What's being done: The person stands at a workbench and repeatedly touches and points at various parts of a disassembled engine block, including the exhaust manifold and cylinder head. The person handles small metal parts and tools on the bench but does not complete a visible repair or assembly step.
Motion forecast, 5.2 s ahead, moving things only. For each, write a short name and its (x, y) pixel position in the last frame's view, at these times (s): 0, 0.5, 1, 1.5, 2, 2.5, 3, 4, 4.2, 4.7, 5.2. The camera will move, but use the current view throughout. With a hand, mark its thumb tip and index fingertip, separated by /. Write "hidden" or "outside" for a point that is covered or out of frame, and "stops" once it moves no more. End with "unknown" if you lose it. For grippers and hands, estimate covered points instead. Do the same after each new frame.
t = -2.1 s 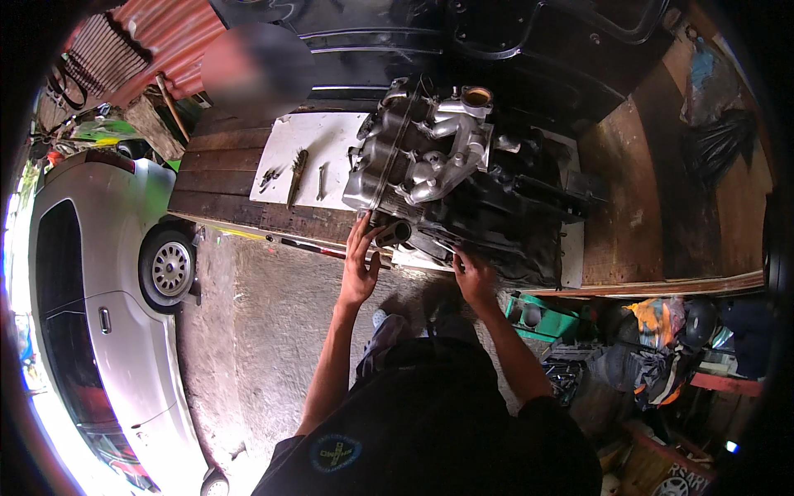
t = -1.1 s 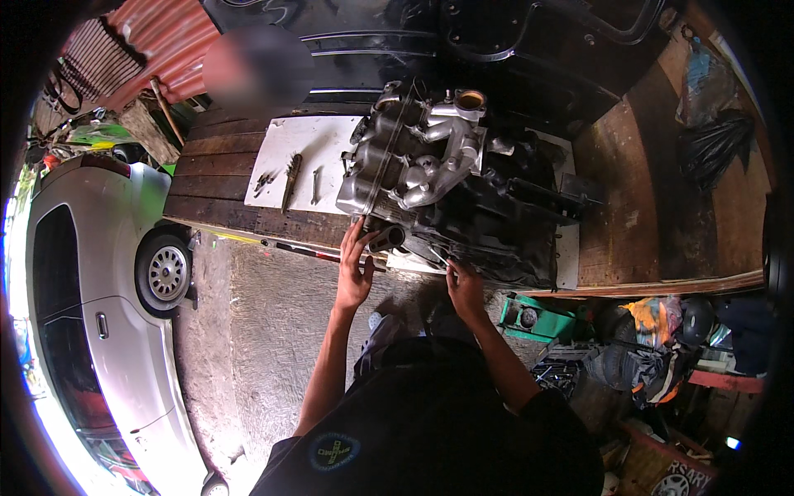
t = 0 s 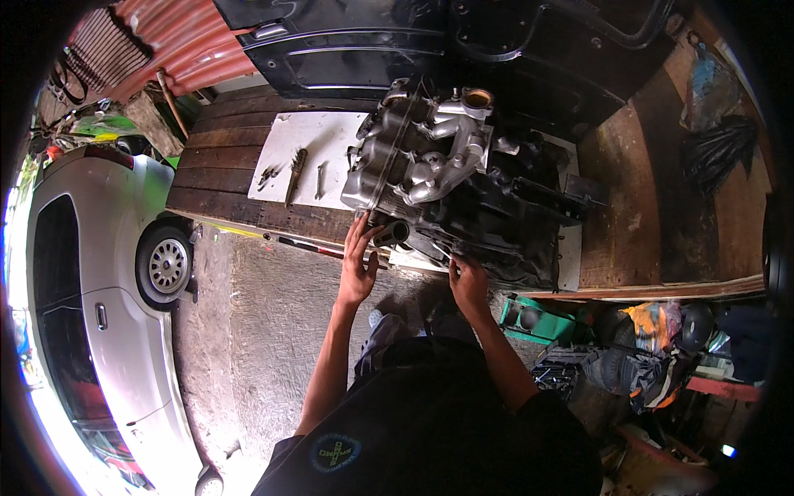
silver ring wrench: (445, 254) (445, 253) (449, 254) (446, 255) (461, 270) (422, 248) (394, 248) (443, 257) (445, 257) (456, 272) (454, 273)
right hand: (452, 262)/(453, 256) (453, 261)/(454, 254) (452, 267)/(453, 254) (451, 259)/(454, 255) (460, 265)/(451, 261) (428, 245)/(426, 242) (398, 242)/(401, 242) (439, 261)/(440, 273) (445, 260)/(443, 264) (449, 262)/(442, 265) (454, 266)/(443, 264)

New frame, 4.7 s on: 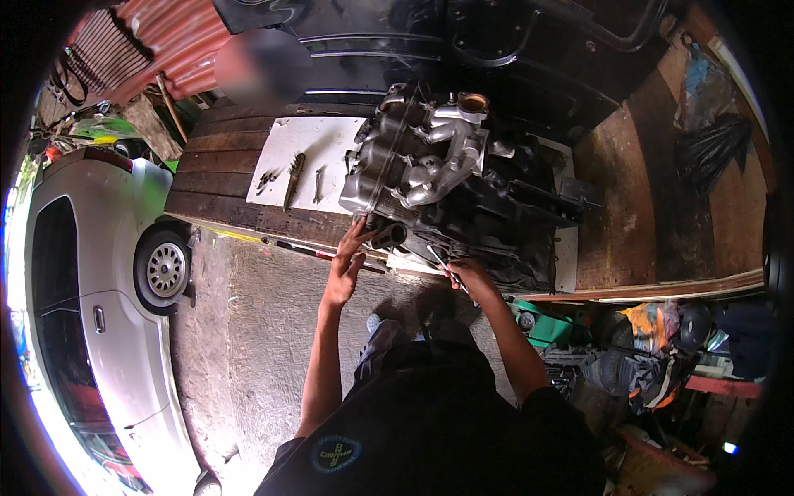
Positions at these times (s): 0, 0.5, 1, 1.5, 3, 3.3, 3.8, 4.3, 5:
silver ring wrench: (453, 275) (451, 276) (457, 263) (395, 251) (443, 264) (452, 272) (430, 256) (387, 253) (431, 258)
left hand: (366, 255)/(373, 233) (367, 255)/(373, 234) (366, 257)/(373, 234) (356, 251)/(372, 232) (360, 259)/(374, 238) (358, 255)/(372, 235) (358, 255)/(372, 234) stops
right hand: (447, 265)/(439, 268) (451, 269)/(440, 267) (457, 253)/(443, 251) (398, 245)/(400, 242) (437, 265)/(448, 267) (444, 267)/(438, 269) (433, 247)/(427, 245) (394, 245)/(397, 246) (424, 259)/(432, 260)

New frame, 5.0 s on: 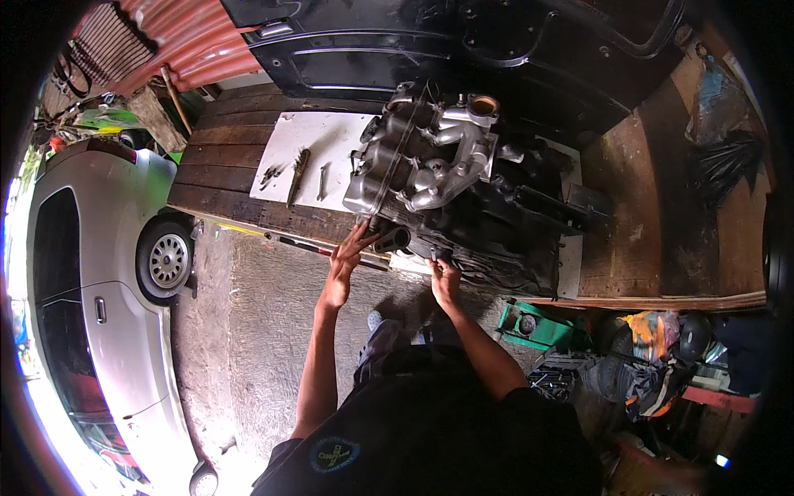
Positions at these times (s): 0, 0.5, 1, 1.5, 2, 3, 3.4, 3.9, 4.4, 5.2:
silver ring wrench: (434, 259) (446, 271) (457, 280) (456, 279) (458, 278) (430, 263) (430, 266) (432, 264) (431, 268) (440, 306)
left hand: (356, 254)/(375, 236) (358, 254)/(376, 237) (360, 254)/(377, 236) (360, 254)/(377, 236) (359, 254)/(377, 236) (361, 256)/(378, 235) (359, 258)/(378, 237) (360, 257)/(376, 237) (360, 257)/(376, 237) (363, 279)/(361, 252)
right hand: (427, 260)/(435, 261) (442, 272)/(442, 276) (449, 277)/(444, 274) (450, 273)/(447, 274) (452, 270)/(449, 273) (439, 245)/(433, 245) (440, 246)/(433, 248) (435, 244)/(433, 246) (438, 246)/(430, 249) (435, 269)/(435, 272)

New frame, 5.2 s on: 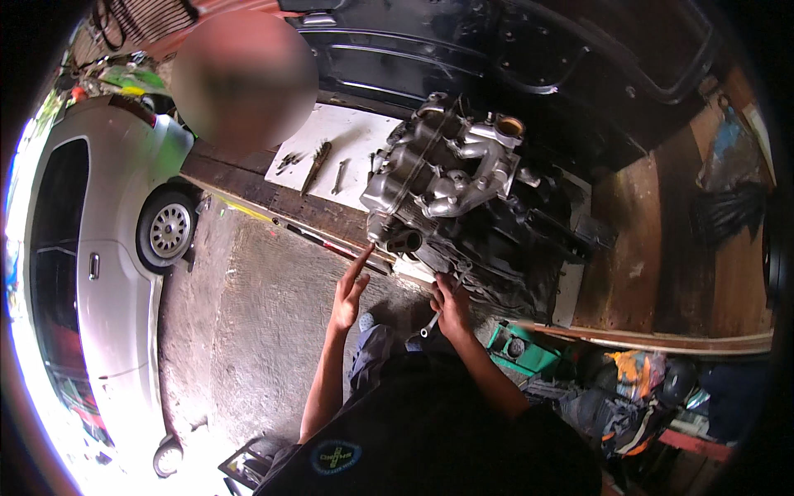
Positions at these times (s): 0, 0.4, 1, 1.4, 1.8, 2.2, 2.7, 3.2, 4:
silver ring wrench: (438, 315) (413, 309) (339, 281) (321, 239) (318, 190) (319, 183) (320, 185) (321, 214) (385, 316)
left hand: (369, 276)/(370, 250) (343, 309)/(342, 289) (276, 307)/(279, 288) (259, 272)/(265, 259) (245, 207)/(254, 200) (269, 190)/(277, 186) (269, 186)/(278, 183) (262, 188)/(273, 182) (306, 278)/(320, 264)
right hand: (438, 278)/(438, 281) (391, 302)/(390, 305) (320, 269)/(317, 270) (307, 223)/(305, 227) (303, 177)/(306, 180) (307, 182)/(314, 180) (314, 184)/(317, 187) (302, 216)/(310, 222) (383, 320)/(387, 315)

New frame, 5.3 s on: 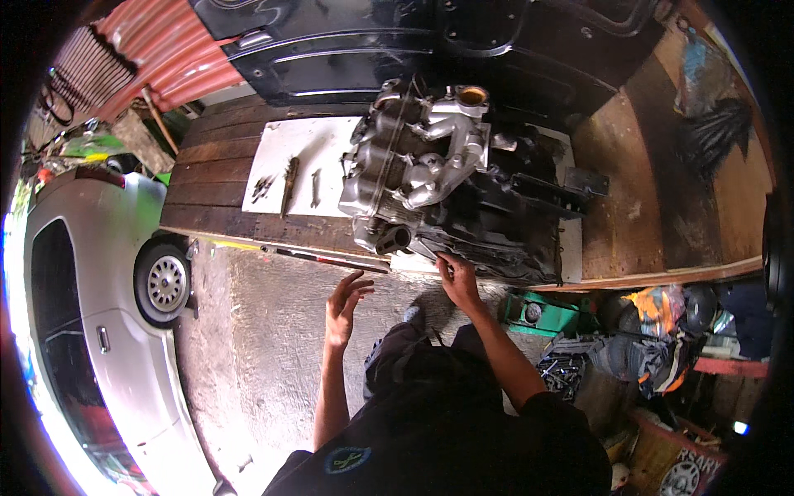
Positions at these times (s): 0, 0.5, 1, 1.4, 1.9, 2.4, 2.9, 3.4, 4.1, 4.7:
silver ring wrench: (434, 255) (433, 254) (435, 253) (439, 253) (438, 251) (440, 241) (455, 264) (404, 271) (434, 256) (438, 251)
left hand: (360, 292)/(363, 274) (373, 308)/(373, 290) (371, 310)/(371, 292) (375, 310)/(375, 291) (366, 320)/(364, 303) (363, 316)/(363, 299) (370, 304)/(370, 287) (354, 314)/(355, 299) (365, 301)/(367, 285) (363, 301)/(364, 285)
right hand: (438, 262)/(437, 255) (437, 259)/(438, 252) (436, 256)/(438, 248) (435, 254)/(443, 254) (434, 249)/(446, 262) (441, 242)/(458, 253) (447, 250)/(440, 254) (400, 274)/(394, 277) (437, 258)/(432, 259) (438, 255)/(437, 254)

